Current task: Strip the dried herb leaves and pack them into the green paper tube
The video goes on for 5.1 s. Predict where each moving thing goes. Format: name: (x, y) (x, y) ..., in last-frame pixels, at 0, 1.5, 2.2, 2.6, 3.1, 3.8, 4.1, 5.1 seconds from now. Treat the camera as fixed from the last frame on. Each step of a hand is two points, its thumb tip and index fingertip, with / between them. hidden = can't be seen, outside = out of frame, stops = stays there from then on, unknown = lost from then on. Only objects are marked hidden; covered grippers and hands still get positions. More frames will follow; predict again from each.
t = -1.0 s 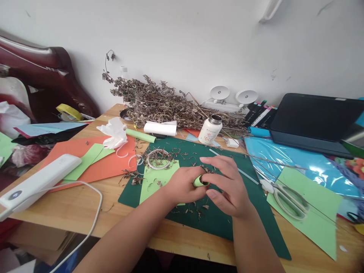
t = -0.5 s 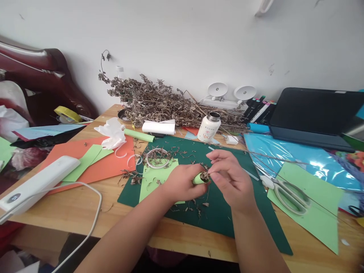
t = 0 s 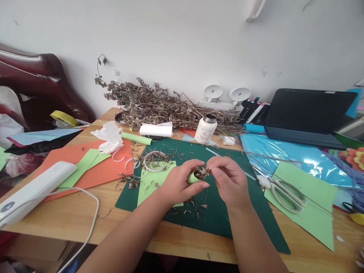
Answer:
green paper tube stuffed with herbs: (196, 176) (186, 170) (188, 170) (186, 168) (181, 190) (193, 176) (195, 179) (192, 177)
left hand: (205, 185)/(204, 165) (201, 172)/(197, 164) (198, 172)/(198, 172) (197, 170)/(196, 168) (199, 166)/(195, 166) (204, 180)/(202, 162) (203, 183)/(203, 154) (197, 177)/(202, 158)
right hand: (213, 169)/(212, 170) (206, 164)/(205, 169) (224, 158)/(222, 162) (204, 165)/(208, 172) (198, 167)/(195, 164) (218, 165)/(219, 164) (204, 179)/(204, 180) (197, 176)/(194, 177)

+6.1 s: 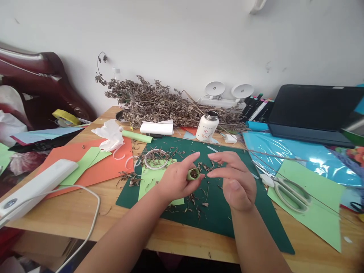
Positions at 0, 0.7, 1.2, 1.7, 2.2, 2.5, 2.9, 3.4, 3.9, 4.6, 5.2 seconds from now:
green paper tube stuffed with herbs: (192, 174) (191, 174) (192, 175) (192, 176) (177, 169) (180, 166) (182, 167) (195, 176) (199, 181) (200, 179) (198, 178)
small clump of dried herb leaves: hidden hidden hidden (203, 167) (204, 166) (203, 166) (201, 169) (217, 165) (204, 179) (203, 178) hidden
left hand: (199, 177)/(200, 152) (197, 176)/(199, 151) (197, 175)/(200, 152) (197, 175)/(201, 153) (183, 155)/(177, 148) (183, 154)/(174, 142) (188, 159)/(179, 146) (205, 183)/(201, 160) (207, 187)/(207, 163) (199, 182)/(209, 159) (197, 179)/(202, 152)
right hand: (233, 180)/(210, 178) (212, 188)/(196, 178) (212, 183)/(196, 176) (206, 184)/(193, 179) (200, 171)/(199, 161) (201, 168)/(198, 164) (201, 169)/(198, 171) (217, 163)/(215, 161) (208, 175)/(200, 177) (206, 175)/(202, 177) (205, 186)/(200, 183)

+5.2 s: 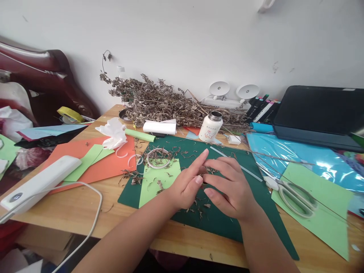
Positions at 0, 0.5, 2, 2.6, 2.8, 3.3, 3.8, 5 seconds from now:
green paper tube stuffed with herbs: (201, 178) (203, 179) (200, 178) (200, 174) (200, 175) (200, 177) (202, 171) (206, 176)
left hand: (200, 180)/(206, 152) (195, 177)/(205, 152) (195, 177)/(203, 151) (193, 171)/(201, 148) (194, 173)/(203, 149) (195, 175)/(201, 149) (195, 174)/(202, 148) (202, 196)/(207, 149)
right hand: (208, 187)/(202, 184) (218, 178)/(206, 178) (215, 189)/(202, 183) (208, 173)/(202, 168) (209, 178)/(202, 173) (207, 187)/(199, 179) (202, 180)/(200, 180) (211, 177)/(208, 178)

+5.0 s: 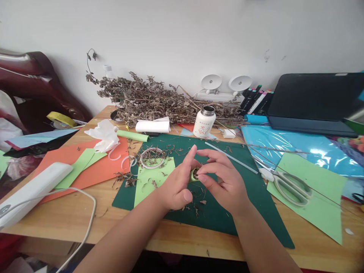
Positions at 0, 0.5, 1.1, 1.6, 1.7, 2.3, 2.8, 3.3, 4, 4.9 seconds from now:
green paper tube stuffed with herbs: (195, 175) (181, 167) (175, 161) (174, 168) (172, 166) (171, 167) (171, 166) (171, 167) (171, 167) (159, 156)
left hand: (190, 196)/(196, 146) (176, 153)/(167, 138) (165, 145)/(161, 145) (172, 150)/(162, 142) (171, 150)/(161, 141) (170, 149)/(162, 142) (169, 149)/(160, 142) (169, 149)/(160, 142) (168, 150)/(161, 144) (155, 143)/(148, 136)
right hand: (201, 175)/(198, 176) (214, 156)/(210, 152) (197, 173)/(194, 156) (180, 196)/(171, 181) (178, 192)/(171, 180) (180, 189)/(168, 180) (181, 190)/(168, 180) (183, 190)/(168, 180) (180, 188)/(168, 180) (211, 158)/(204, 146)

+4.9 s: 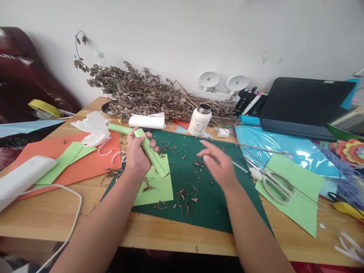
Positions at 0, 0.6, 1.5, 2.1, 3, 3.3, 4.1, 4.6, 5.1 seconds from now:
green paper tube stuffed with herbs: (152, 153) (171, 173) (184, 175) (184, 171) (183, 171) (182, 173) (163, 165) (172, 166) (186, 178)
pinch of dried herb leaves: (199, 164) (203, 159) (187, 174) (185, 171) hidden hidden hidden hidden hidden
left hand: (149, 139)/(141, 132) (186, 174)/(181, 175) (186, 175)/(187, 175) (185, 171)/(184, 171) (186, 169)/(183, 168) (185, 169)/(184, 169) (166, 153)/(167, 156) (182, 165)/(180, 166) (192, 179)/(192, 180)
right hand: (204, 157)/(199, 145) (197, 160)/(195, 160) (193, 175)/(186, 174) (190, 178)/(184, 170) (194, 187)/(184, 175) (190, 184)/(183, 173) (202, 172)/(202, 160) (202, 164)/(201, 168) (194, 172)/(191, 178)

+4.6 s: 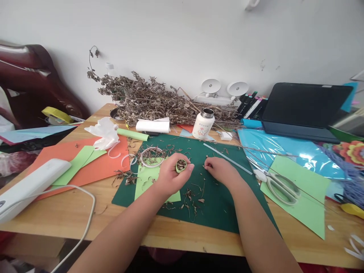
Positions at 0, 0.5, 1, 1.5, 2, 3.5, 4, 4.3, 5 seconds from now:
green paper tube stuffed with herbs: (181, 166) (195, 178) (192, 175) (190, 172) (191, 176) (207, 171) (210, 175) (231, 182) (235, 187)
left hand: (190, 165)/(189, 166) (200, 179)/(200, 180) (199, 176)/(199, 177) (198, 175)/(197, 160) (199, 180)/(195, 171) (199, 133)/(194, 140) (193, 144)/(192, 151) (244, 190)/(232, 187) (252, 200)/(241, 184)
right hand: (208, 166)/(207, 169) (202, 172)/(201, 177) (206, 182)/(192, 174) (204, 182)/(192, 171) (203, 187)/(198, 175) (235, 177)/(229, 169) (241, 160)/(235, 161) (239, 155)/(232, 154) (242, 181)/(245, 184)

